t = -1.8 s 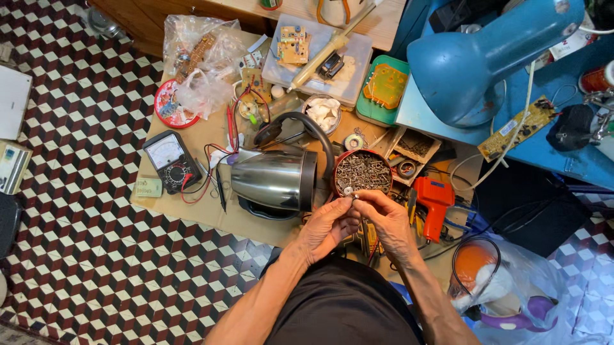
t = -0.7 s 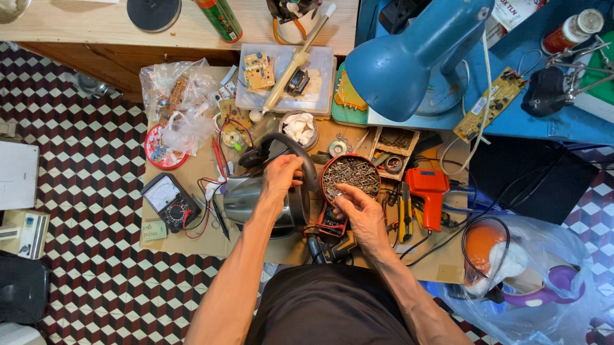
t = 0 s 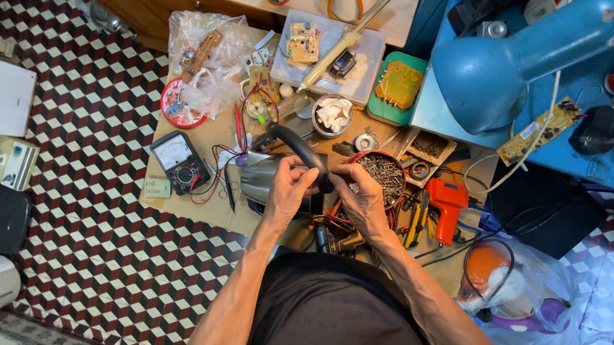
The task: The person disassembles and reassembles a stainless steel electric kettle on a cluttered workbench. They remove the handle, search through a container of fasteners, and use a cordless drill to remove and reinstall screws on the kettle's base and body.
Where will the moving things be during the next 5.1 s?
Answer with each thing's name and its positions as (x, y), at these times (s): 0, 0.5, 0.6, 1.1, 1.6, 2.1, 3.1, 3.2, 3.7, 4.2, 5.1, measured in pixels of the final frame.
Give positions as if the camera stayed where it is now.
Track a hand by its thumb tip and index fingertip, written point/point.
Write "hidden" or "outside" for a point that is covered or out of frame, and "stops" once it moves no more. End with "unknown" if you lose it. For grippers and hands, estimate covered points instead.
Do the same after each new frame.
black curved kettle handle with lid: (298, 146) (291, 146) (290, 146) (274, 140) (274, 140) (272, 141) (267, 148) (266, 147) (265, 122) (279, 116) (287, 106)
small metal screw: (326, 173) (318, 174) (317, 174) (316, 170) (321, 170) (320, 171) (311, 173) (307, 172) hidden hidden hidden
left hand: (313, 172)/(307, 163) (309, 169)/(302, 162) (306, 168)/(299, 162) (297, 162)/(290, 157) (301, 166)/(294, 158) (304, 168)/(295, 162) (303, 170)/(291, 166) (298, 169)/(287, 166) (294, 150)/(284, 145) (288, 142)/(285, 139) (295, 135)/(296, 132)
right hand: (333, 180)/(335, 172) (326, 186)/(322, 175) (326, 186)/(320, 174) (333, 189)/(334, 163) (328, 172)/(321, 169) (324, 174)/(326, 170) (317, 166)/(318, 165) (316, 166)/(317, 164) (310, 156)/(314, 150) (298, 169)/(303, 161) (301, 154)/(303, 142)

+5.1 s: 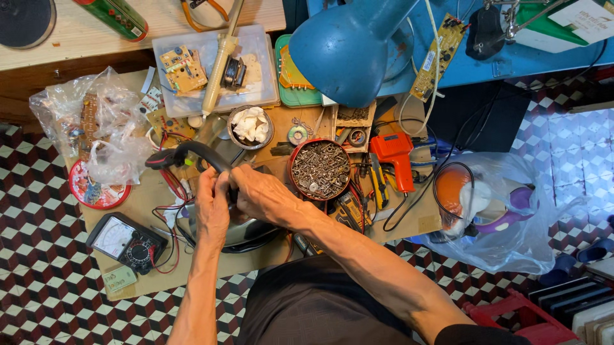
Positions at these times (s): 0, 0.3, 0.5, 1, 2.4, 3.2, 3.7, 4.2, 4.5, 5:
black curved kettle handle with lid: (199, 149) (195, 161) (195, 161) (197, 158) (200, 162) (225, 177) stops
small metal screw: hidden hidden hidden hidden hidden hidden hidden hidden (341, 172) (353, 175)
left hand: (224, 174)/(224, 167) (213, 179)/(215, 174) (209, 179)/(213, 174) (214, 175)/(215, 169) (221, 176)/(221, 173) (328, 213)/(327, 198) (322, 215)/(316, 212) (326, 210)/(320, 207) (326, 209)/(322, 206) (342, 191)/(336, 179)
right hand: (240, 190)/(236, 179) (235, 188)/(242, 185) (230, 189)/(242, 190) (239, 189)/(240, 181) (247, 177)/(249, 175) (334, 204)/(327, 203) (342, 176)/(337, 173) (338, 166)/(340, 165) (344, 174)/(345, 170) (362, 168)/(355, 174)

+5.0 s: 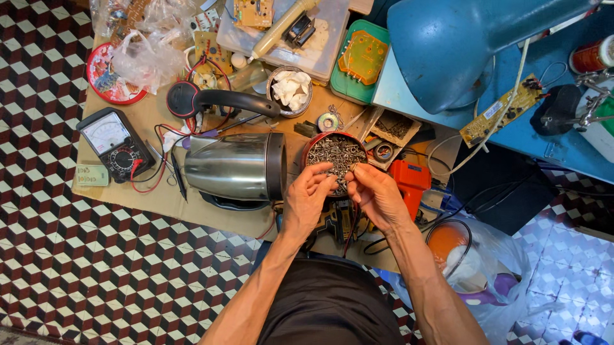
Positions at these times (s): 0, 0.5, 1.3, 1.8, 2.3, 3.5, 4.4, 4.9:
black curved kettle handle with lid: (225, 98) (225, 98) (225, 98) (225, 98) (225, 98) (225, 98) (219, 80) (210, 95)
left hand: (332, 178)/(332, 166) (334, 171)/(340, 162) (338, 179)/(342, 169) (337, 179)/(342, 169) (340, 180)/(345, 171) (250, 161)/(251, 157) (238, 97)/(233, 62) (221, 101)/(227, 90)
right hand: (362, 169)/(353, 171) (355, 174)/(347, 176) (352, 179)/(348, 181) (352, 179)/(349, 180) (356, 181)/(350, 183) (307, 184)/(299, 189) (284, 166)/(289, 160) (257, 145)/(263, 132)

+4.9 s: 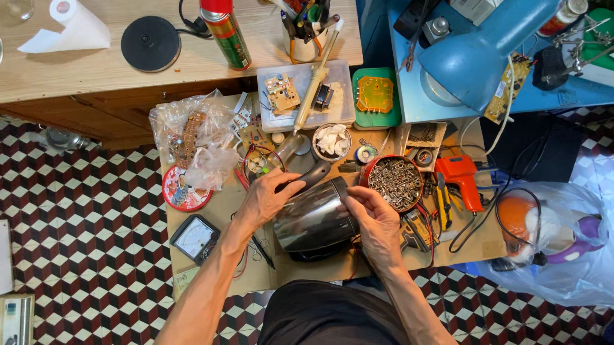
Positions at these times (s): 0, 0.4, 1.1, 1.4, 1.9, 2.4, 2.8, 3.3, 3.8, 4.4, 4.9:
black curved kettle handle with lid: (291, 186) (304, 200) (313, 202) (312, 198) (318, 200) (314, 195) (298, 194) (297, 190) (257, 185) (205, 205) (195, 203)
small metal screw: hidden (344, 187) (351, 186) (353, 184) (353, 184) (341, 185) (319, 174) (314, 168) (271, 159) (208, 166) (189, 165)
left hand: (301, 187)/(297, 178) (322, 204)/(320, 190) (333, 203)/(330, 194) (330, 197)/(329, 190) (331, 196)/(329, 190) (324, 199)/(318, 197) (311, 183)/(309, 190) (309, 177)/(308, 186) (266, 170)/(270, 179) (201, 180)/(217, 177) (191, 184)/(207, 174)
right hand: (351, 201)/(347, 192) (348, 194)/(347, 187) (355, 189)/(353, 184) (364, 183)/(359, 179) (360, 185)/(357, 175) (347, 186)/(346, 180) (402, 204)/(394, 197) (420, 234)/(422, 225) (312, 197)/(308, 188) (286, 184)/(285, 184) (303, 202)/(299, 201)

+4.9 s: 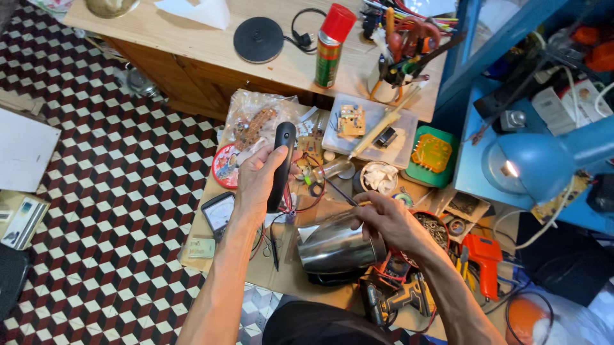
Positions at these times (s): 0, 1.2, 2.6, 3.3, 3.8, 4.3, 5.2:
black curved kettle handle with lid: (280, 168) (412, 219) (342, 224) (342, 233) (379, 234) (361, 213) (340, 229)
thin dark metal hand tool: (347, 197) (492, 250) (462, 218) (456, 222) (487, 255) (491, 222) (361, 218)
left hand: (283, 151)/(294, 150) (442, 206)/(438, 205) (458, 247)/(467, 205) (446, 244)/(448, 212) (431, 229)/(429, 206) (394, 217)/(389, 200) (369, 234)/(362, 189)
right hand: (360, 210)/(353, 209) (474, 239)/(481, 230) (477, 243)/(469, 234) (476, 246)/(463, 237) (473, 234)/(459, 222) (474, 213)/(442, 217) (369, 245)/(360, 214)

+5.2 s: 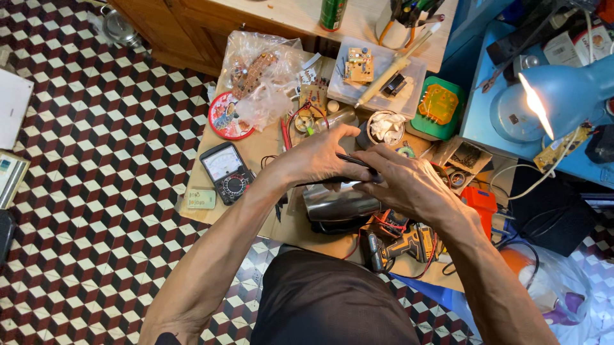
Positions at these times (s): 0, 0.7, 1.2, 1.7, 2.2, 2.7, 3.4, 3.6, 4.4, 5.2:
black curved kettle handle with lid: (336, 174) (357, 135) (384, 138) (392, 144) (382, 160) (369, 169) (363, 190) (361, 204) (351, 208) (342, 204)
stainless steel kettle body: (341, 199) (345, 188) (354, 194) (312, 202) (323, 193) (319, 197) stops
thin dark metal hand tool: (358, 162) (407, 147) (447, 164) (447, 173) (438, 189) (424, 200) (413, 221) (399, 228) (380, 223) (369, 217)
left hand: (366, 178)/(359, 136) (320, 217)/(308, 205) (346, 206)/(336, 217) (322, 190)/(325, 195) (312, 181)/(315, 178) (296, 173)/(304, 174) (298, 175)/(291, 164) (304, 183)/(295, 166) (317, 192)/(309, 169) (318, 195)/(308, 173)
right hand: (365, 188)/(356, 158) (392, 168)/(401, 142) (427, 184)/(436, 163) (427, 192)/(435, 173) (419, 207)/(428, 187) (406, 217)/(411, 197) (397, 238)/(403, 219) (387, 247)/(393, 229) (365, 233)/(379, 220) (355, 231)/(369, 208)

